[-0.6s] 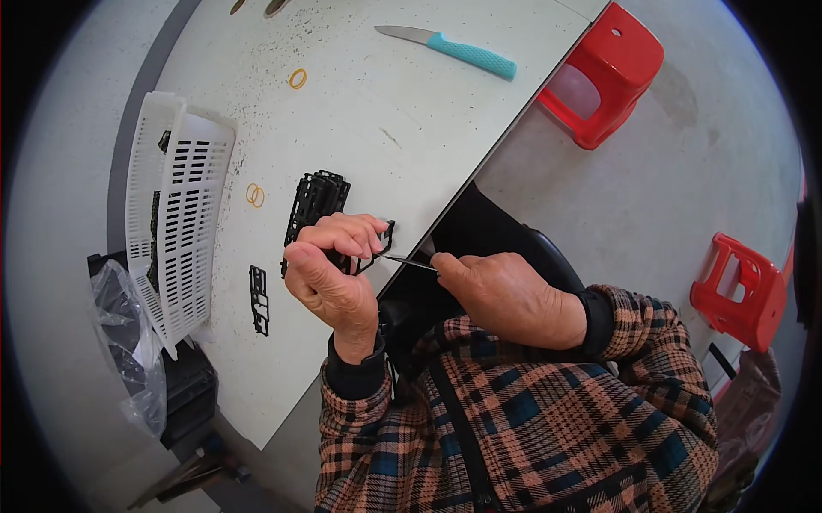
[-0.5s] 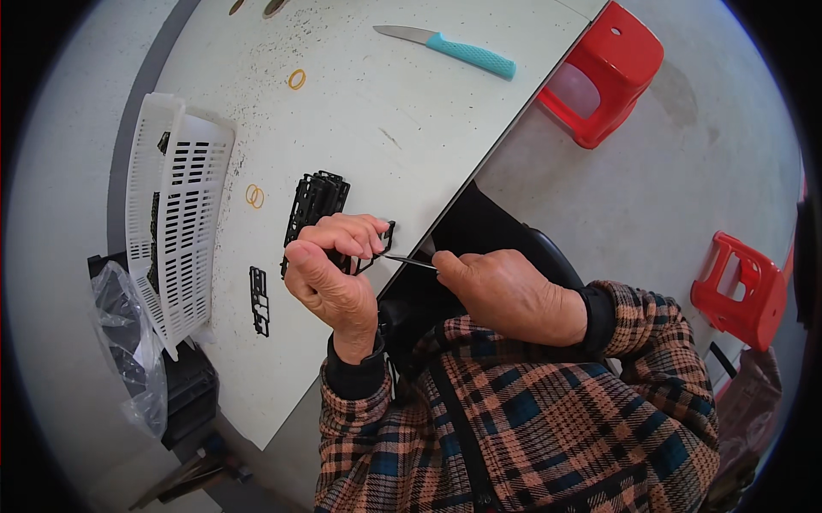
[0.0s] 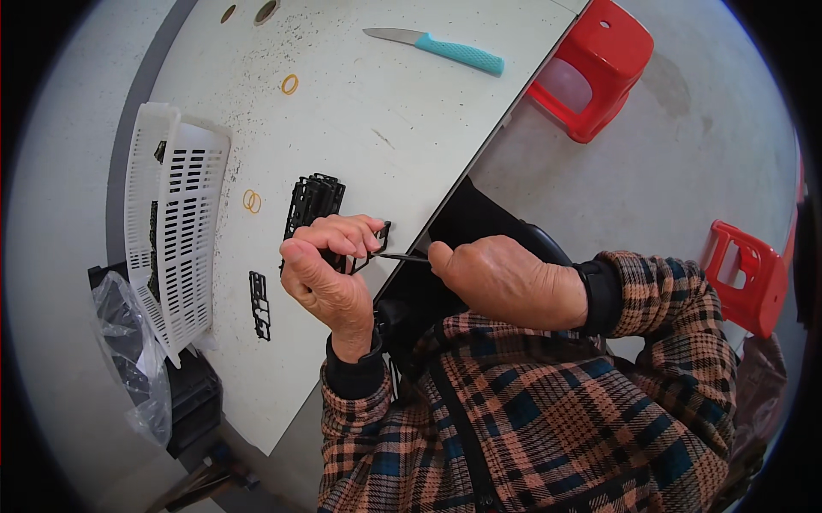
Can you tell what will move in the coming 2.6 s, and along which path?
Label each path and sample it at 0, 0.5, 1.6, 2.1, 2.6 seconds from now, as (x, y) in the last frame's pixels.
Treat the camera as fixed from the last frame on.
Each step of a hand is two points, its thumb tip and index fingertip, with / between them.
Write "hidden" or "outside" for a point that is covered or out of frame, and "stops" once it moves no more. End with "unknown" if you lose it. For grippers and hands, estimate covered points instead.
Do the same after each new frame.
thin metal scraping tool: (414, 259) (412, 246) (418, 249) (413, 246) (417, 236)
left hand: (280, 255)/(349, 250) (280, 247)/(343, 240) (273, 269)/(336, 253) (281, 273)/(347, 253) (281, 266)/(347, 250)
right hand: (465, 274)/(461, 268) (454, 255)/(461, 248) (453, 267)/(462, 258) (455, 260)/(458, 254) (450, 256)/(458, 249)

